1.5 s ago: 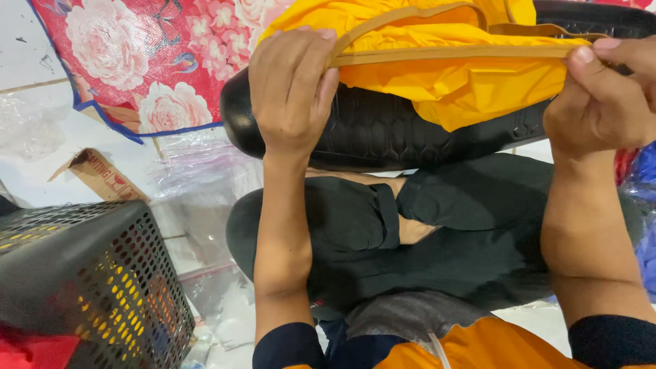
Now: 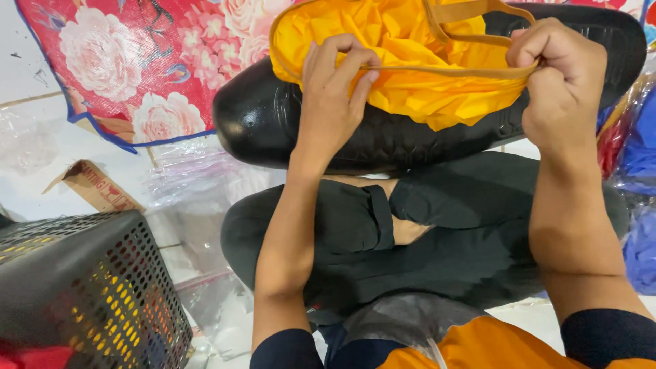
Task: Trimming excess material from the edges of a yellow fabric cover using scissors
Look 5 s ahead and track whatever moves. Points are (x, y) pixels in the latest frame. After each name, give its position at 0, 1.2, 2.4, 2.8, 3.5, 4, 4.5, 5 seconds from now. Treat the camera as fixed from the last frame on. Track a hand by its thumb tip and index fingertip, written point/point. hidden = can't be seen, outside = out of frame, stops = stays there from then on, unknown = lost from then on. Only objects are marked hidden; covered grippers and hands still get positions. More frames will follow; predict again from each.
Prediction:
yellow fabric cover: (410, 62) (436, 43) (415, 55) (432, 52) (401, 21) (401, 22) (402, 25) (409, 38)
left hand: (376, 74)/(374, 65) (333, 73)/(333, 65) (389, 106)/(391, 81) (415, 64)/(413, 48) (387, 50)/(387, 38) (406, 59)/(399, 50) (402, 63)/(394, 51) (389, 100)/(386, 106)
right hand: (532, 71)/(520, 75) (537, 16)/(530, 3) (432, 59)/(439, 42) (460, 35)/(461, 27) (415, 70)/(415, 59) (433, 67)/(440, 54) (427, 84)/(432, 65) (459, 97)/(459, 112)

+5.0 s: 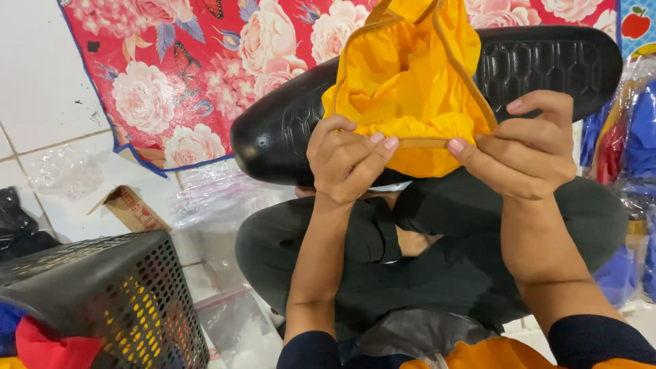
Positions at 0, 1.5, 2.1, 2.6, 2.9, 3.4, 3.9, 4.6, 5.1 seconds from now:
yellow fabric cover: (408, 87) (430, 107) (392, 100) (400, 87) (421, 94) (443, 278) (234, 290) (344, 88) (333, 111)
left hand: (394, 137)/(391, 142) (384, 161)/(399, 125) (334, 120)/(325, 103) (326, 122)/(322, 106) (351, 161)/(362, 126) outside outside (362, 131)/(301, 42) (335, 197)/(286, 96)
right hand: (455, 131)/(455, 144) (528, 81)/(529, 73) (439, 181)/(435, 157) (446, 145)/(447, 139) (478, 150)/(507, 113) (469, 227)/(466, 203) (591, 104)/(600, 94) (545, 142)/(573, 127) (424, 154)/(430, 138)

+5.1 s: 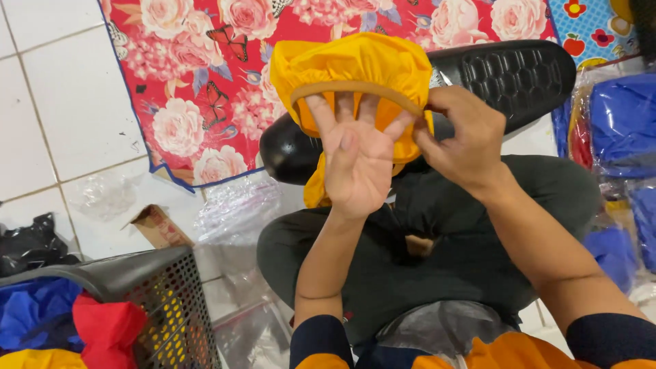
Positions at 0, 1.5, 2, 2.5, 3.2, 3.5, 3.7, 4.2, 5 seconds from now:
yellow fabric cover: (351, 82) (398, 68) (398, 75) (397, 84) (397, 99) (398, 95) (398, 93) (396, 82) (400, 99)
left hand: (356, 136)/(316, 74) (405, 95)/(407, 71) (386, 99)/(391, 99) (375, 107)/(386, 108) (345, 88)/(340, 88) (348, 85)/(343, 83) (354, 78)/(348, 59) (414, 93)/(408, 84) (361, 75)/(364, 82)
right hand: (421, 120)/(424, 101) (432, 90)/(431, 87) (437, 97)/(424, 90) (429, 94)/(424, 80) (458, 93)/(442, 93) (452, 99)/(436, 100) (444, 100)/(432, 96) (426, 91)/(417, 74) (427, 101)/(423, 87)

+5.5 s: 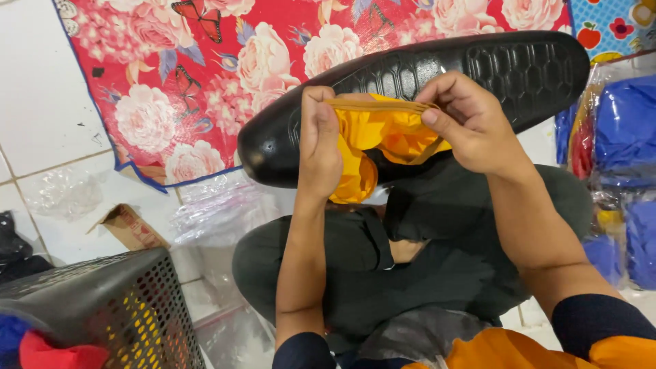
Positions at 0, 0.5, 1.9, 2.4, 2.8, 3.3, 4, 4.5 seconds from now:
yellow fabric cover: (377, 133) (375, 136) (367, 146) (339, 164) (316, 154) (305, 134) (302, 147) (307, 150)
black-handled scissors: (418, 83) (418, 83) (418, 83) (425, 128) (420, 137) hidden hidden hidden
left hand: (319, 105)/(338, 107) (377, 136)/(334, 106) (358, 141)/(363, 130) (347, 147)/(342, 138) (353, 149)/(325, 135) (364, 143)/(359, 125) (386, 165)/(381, 148) (389, 172)/(383, 155)
right hand: (424, 115)/(421, 102) (432, 114)/(461, 111) (447, 96)/(471, 88) (458, 109)/(466, 97) (458, 101)/(469, 90) (464, 155)/(477, 127) (448, 184)/(469, 161) (447, 185)/(463, 171)

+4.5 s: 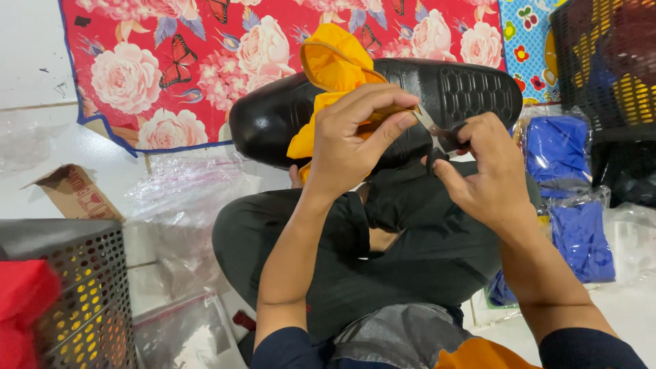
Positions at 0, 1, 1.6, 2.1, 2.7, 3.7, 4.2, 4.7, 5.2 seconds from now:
yellow fabric cover: (333, 92) (333, 95) (341, 112) (350, 116) (346, 101) (339, 103) (331, 104) (330, 114) (331, 115)
black-handled scissors: (438, 135) (440, 118) (454, 133) (451, 134) (450, 134) (440, 135) (443, 132) (439, 126) (434, 128)
left hand: (411, 122)/(409, 103) (403, 121)/(400, 104) (400, 123)/(405, 114) (402, 125)/(411, 120) (406, 125)/(412, 118) (401, 131)/(407, 120) (399, 126)/(403, 119) (394, 121)/(398, 117) (389, 117)/(395, 116)
right hand: (439, 160)/(458, 144) (445, 139)/(459, 122) (467, 154)/(480, 123) (466, 154)/(480, 123) (461, 156)/(473, 127) (455, 156)/(467, 127) (460, 149)/(470, 127) (470, 139)/(478, 118) (463, 141)/(472, 122)

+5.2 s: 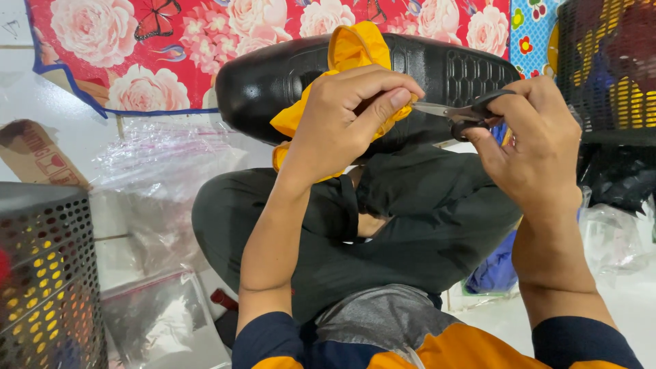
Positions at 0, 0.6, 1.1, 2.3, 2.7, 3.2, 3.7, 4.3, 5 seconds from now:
yellow fabric cover: (343, 87) (337, 93) (359, 113) (383, 138) (381, 137) (390, 142) (376, 135) (388, 133) (386, 128)
black-handled scissors: (456, 114) (495, 69) (421, 95) (414, 80) (414, 80) (414, 80) (414, 80) hidden hidden
left hand: (409, 96)/(415, 96) (402, 92)/(413, 92) (389, 75)/(401, 69) (402, 124)/(402, 99) (398, 102)/(395, 99) (399, 105)/(400, 110) (400, 101)/(396, 101) (404, 87)/(403, 80) (397, 83)/(391, 74)
right hand: (473, 130)/(488, 111) (490, 81)/(504, 70) (424, 110)/(435, 100) (414, 117)/(419, 104) (423, 118)/(438, 109) (447, 107)/(462, 91) (433, 98)/(443, 73) (413, 131)/(430, 117) (451, 111)/(449, 110)

